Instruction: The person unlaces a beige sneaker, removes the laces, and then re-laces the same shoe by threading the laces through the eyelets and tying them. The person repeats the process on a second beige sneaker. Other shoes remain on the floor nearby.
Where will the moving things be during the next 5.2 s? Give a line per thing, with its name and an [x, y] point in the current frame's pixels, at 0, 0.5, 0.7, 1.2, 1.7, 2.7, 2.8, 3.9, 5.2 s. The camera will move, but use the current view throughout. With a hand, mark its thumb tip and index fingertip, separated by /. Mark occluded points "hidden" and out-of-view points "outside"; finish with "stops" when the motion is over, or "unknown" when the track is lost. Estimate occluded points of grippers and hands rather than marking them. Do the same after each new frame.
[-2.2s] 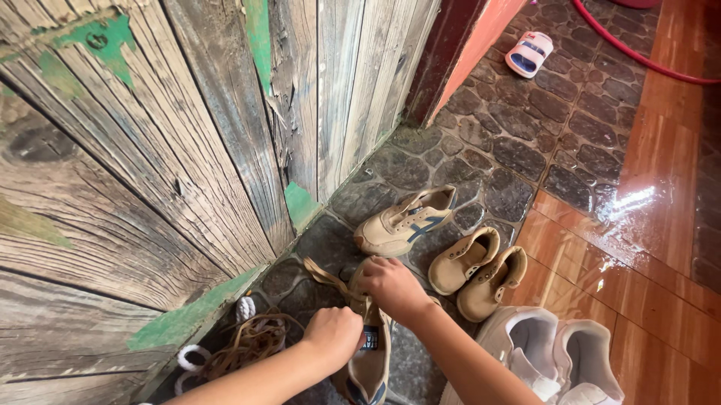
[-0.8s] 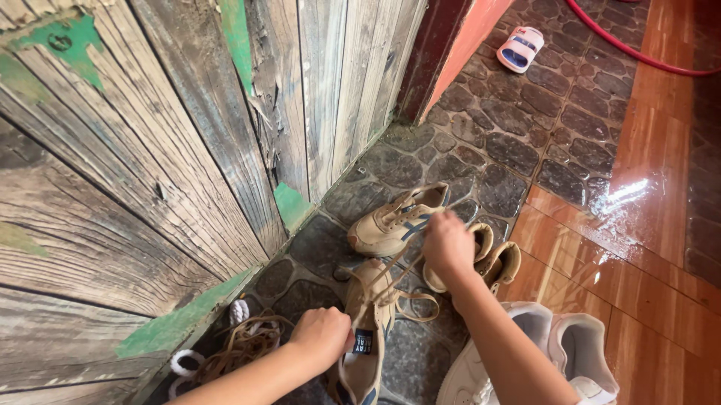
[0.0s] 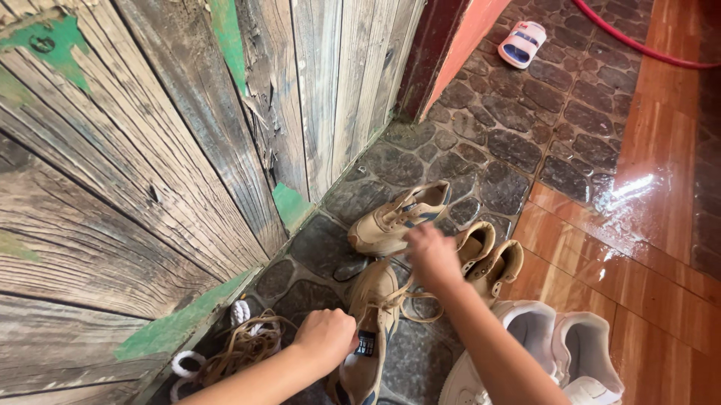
beige sneaker with blue trim: [367, 332] [366, 331] [367, 331] [359, 336] [359, 339] [356, 330] [356, 329] [361, 331] [371, 199]
flat beige sneaker lace: [406, 295] [405, 291] [406, 290] [398, 286] [403, 287] [318, 239] [330, 270] [321, 228] [331, 266]
left hand: [353, 340]/[343, 338] [349, 340]/[340, 342] [352, 334]/[340, 339] [347, 331]/[335, 331] [371, 300]/[371, 299] [303, 164]/[306, 162] [325, 224]/[329, 217] [309, 169]/[310, 166] [325, 296]/[329, 272]
right hand: [412, 253]/[408, 241] [403, 233]/[404, 239] [407, 236]/[407, 236] [371, 331]/[387, 306] [383, 332]/[383, 329] [381, 324]/[381, 321] [380, 324]/[380, 322] [385, 324]/[384, 323] [396, 204]/[390, 208]

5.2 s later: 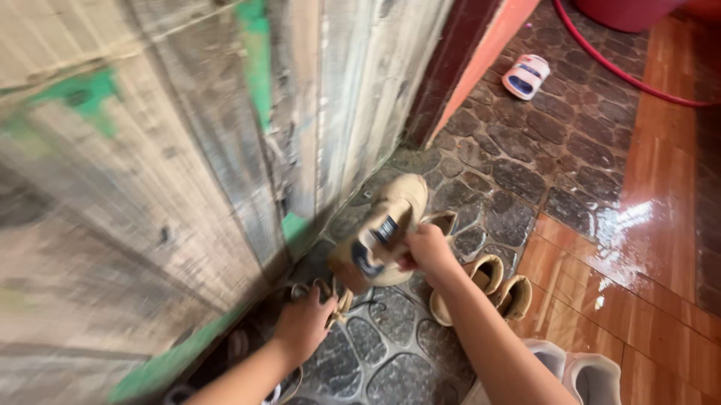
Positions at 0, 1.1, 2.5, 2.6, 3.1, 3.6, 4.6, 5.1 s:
beige sneaker with blue trim: [381, 231] [365, 218] stops
flat beige sneaker lace: [335, 297] [409, 117] [290, 340] [287, 342] [274, 355] [256, 359] stops
small tan boot: [473, 283] [473, 283] [434, 324] [404, 343] [326, 377] [327, 370] stops
small tan boot: [510, 301] [510, 301] [465, 366] [434, 389] outside outside outside outside
thin tan boot lace: hidden hidden hidden hidden hidden outside [356, 316] [342, 396]
left hand: [328, 329]/[332, 304] [407, 119]/[408, 130] [267, 389]/[262, 371] [264, 390]/[261, 374] [253, 372]/[250, 369] outside [269, 326]/[273, 333] outside
right hand: [407, 237]/[399, 241] [429, 234]/[419, 226] [466, 315]/[473, 292] [439, 335]/[442, 311] [360, 375]/[367, 339] [348, 399]/[353, 347] [447, 332]/[433, 336] [574, 271]/[571, 269]

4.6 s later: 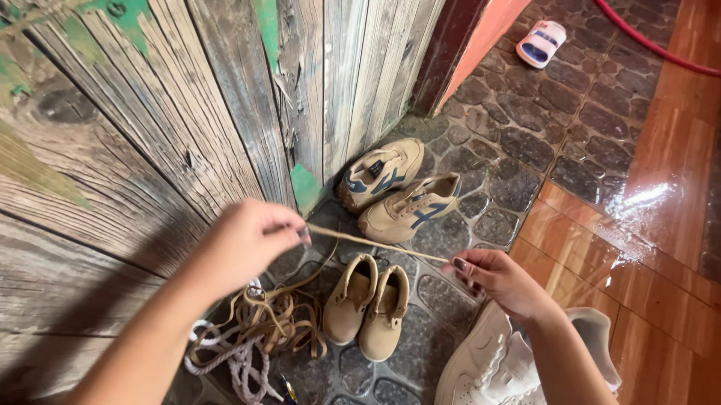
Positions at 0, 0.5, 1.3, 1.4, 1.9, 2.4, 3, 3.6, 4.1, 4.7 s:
small tan boot: [349, 299] [349, 299] [357, 294] [358, 292] [353, 309] [357, 316] [356, 316] [352, 310] [351, 304] [339, 300]
thin tan boot lace: [377, 244] [363, 322] [363, 351] [362, 351] [335, 361] [365, 309] [362, 305] [362, 299] [328, 262] [331, 261]
left hand: [303, 240]/[306, 248] [296, 356]/[293, 367] [353, 307]/[352, 306] [356, 304]/[356, 303] [350, 290]/[344, 292] [355, 301]/[352, 307] [354, 298]/[341, 302] [355, 307]/[353, 301] [286, 243]/[292, 243] [316, 235]/[322, 243]
right hand: [460, 266]/[447, 271] [585, 216]/[582, 214] [391, 320]/[384, 317] [390, 322]/[386, 321] [387, 304]/[389, 296] [383, 306]/[387, 301] [367, 313]/[369, 301] [372, 303]/[368, 293] [373, 301]/[372, 290] [363, 305]/[361, 297]

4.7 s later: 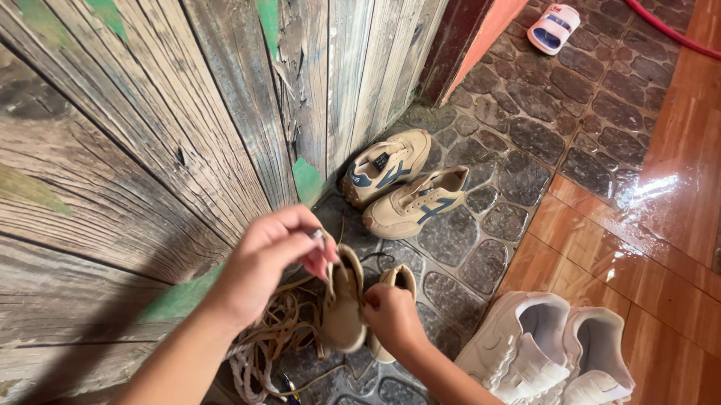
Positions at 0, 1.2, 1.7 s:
thin tan boot lace: [336, 264] [354, 320] [332, 314]
left hand: [319, 237]/[326, 245] [336, 314]/[328, 316] [328, 312]/[327, 316]
right hand: [367, 306]/[365, 298] [364, 323]/[366, 319] [345, 313]/[351, 317]

